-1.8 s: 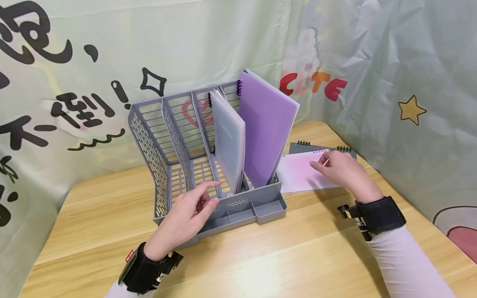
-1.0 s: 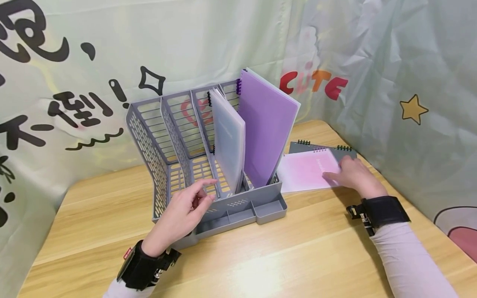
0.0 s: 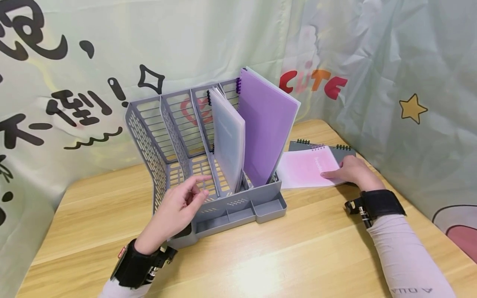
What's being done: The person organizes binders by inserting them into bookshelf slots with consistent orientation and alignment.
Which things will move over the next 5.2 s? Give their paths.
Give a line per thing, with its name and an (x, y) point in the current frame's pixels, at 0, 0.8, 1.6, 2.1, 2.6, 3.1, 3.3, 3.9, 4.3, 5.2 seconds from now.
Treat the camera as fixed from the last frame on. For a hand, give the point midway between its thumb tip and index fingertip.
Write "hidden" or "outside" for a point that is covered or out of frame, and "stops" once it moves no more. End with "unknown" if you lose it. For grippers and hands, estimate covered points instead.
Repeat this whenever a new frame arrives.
pink translucent spiral notebook: (307, 167) (307, 166) (307, 162) (309, 158) (311, 154) (310, 153) (310, 152) (306, 156) (306, 156) (308, 159)
left hand: (213, 187) (169, 169) (152, 170) (153, 173) (154, 174) (154, 174) (154, 175) (155, 175) (156, 176) (157, 172)
right hand: (336, 174) (334, 173) (334, 163) (336, 153) (335, 144) (335, 137) (335, 136) (327, 140) (323, 138) (325, 141)

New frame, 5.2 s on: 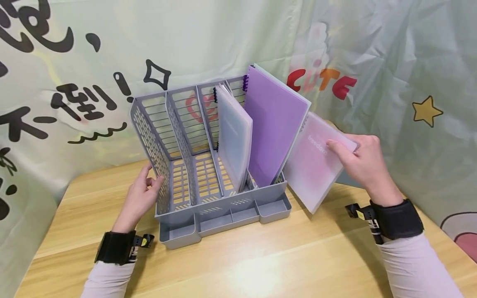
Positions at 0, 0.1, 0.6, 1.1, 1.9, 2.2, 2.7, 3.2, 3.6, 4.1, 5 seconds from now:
pink translucent spiral notebook: (316, 161) (318, 161) (328, 165) (337, 174) (340, 192) (333, 198) (307, 194) (277, 184) (249, 169) (223, 158) (197, 147)
right hand: (335, 142) (336, 142) (347, 146) (356, 149) (362, 167) (361, 173) (337, 177) (304, 169) (277, 162) (254, 151) (220, 135)

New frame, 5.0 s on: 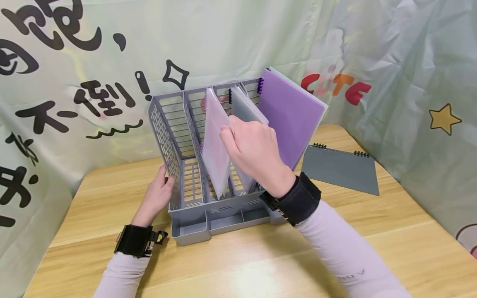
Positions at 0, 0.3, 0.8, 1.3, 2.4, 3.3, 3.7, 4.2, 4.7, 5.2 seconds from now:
right hand: (239, 134) (233, 134) (228, 136) (225, 140) (228, 138) (228, 142) (227, 136) (224, 136) (226, 138) (229, 143)

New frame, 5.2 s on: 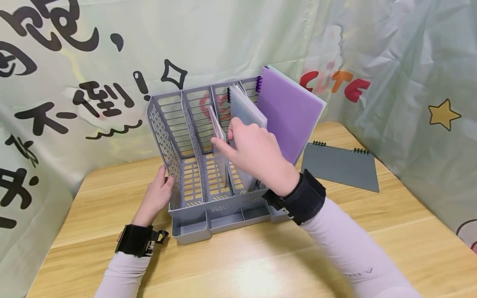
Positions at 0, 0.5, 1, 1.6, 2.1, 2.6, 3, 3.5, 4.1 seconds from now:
right hand: (227, 141) (251, 152) (284, 157) (318, 156) (338, 157) (348, 161) (362, 168) (369, 174) (365, 164)

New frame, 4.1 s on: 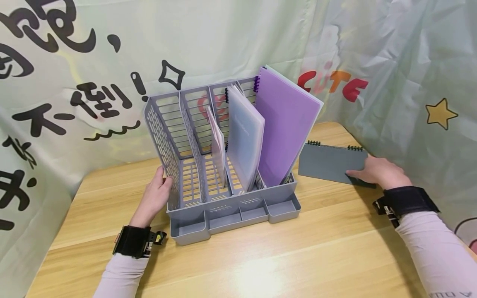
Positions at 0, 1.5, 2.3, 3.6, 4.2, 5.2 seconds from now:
dark gray spiral notebook: (334, 164) (326, 166) (329, 156) (337, 143) (343, 143) (354, 137)
right hand: (364, 164) (359, 169) (363, 154) (367, 132) (379, 139) (404, 134)

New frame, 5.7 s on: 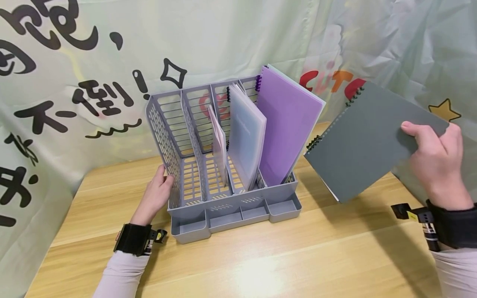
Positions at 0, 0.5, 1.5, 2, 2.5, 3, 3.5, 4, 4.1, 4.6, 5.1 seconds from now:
dark gray spiral notebook: (367, 140) (374, 155) (333, 175) (279, 171) (244, 162) (227, 151) (216, 143) (214, 143) (213, 144) (210, 149) (203, 150)
right hand: (412, 133) (423, 151) (373, 171) (311, 173) (270, 160) (251, 148) (239, 135) (229, 134) (229, 136) (221, 144) (212, 147)

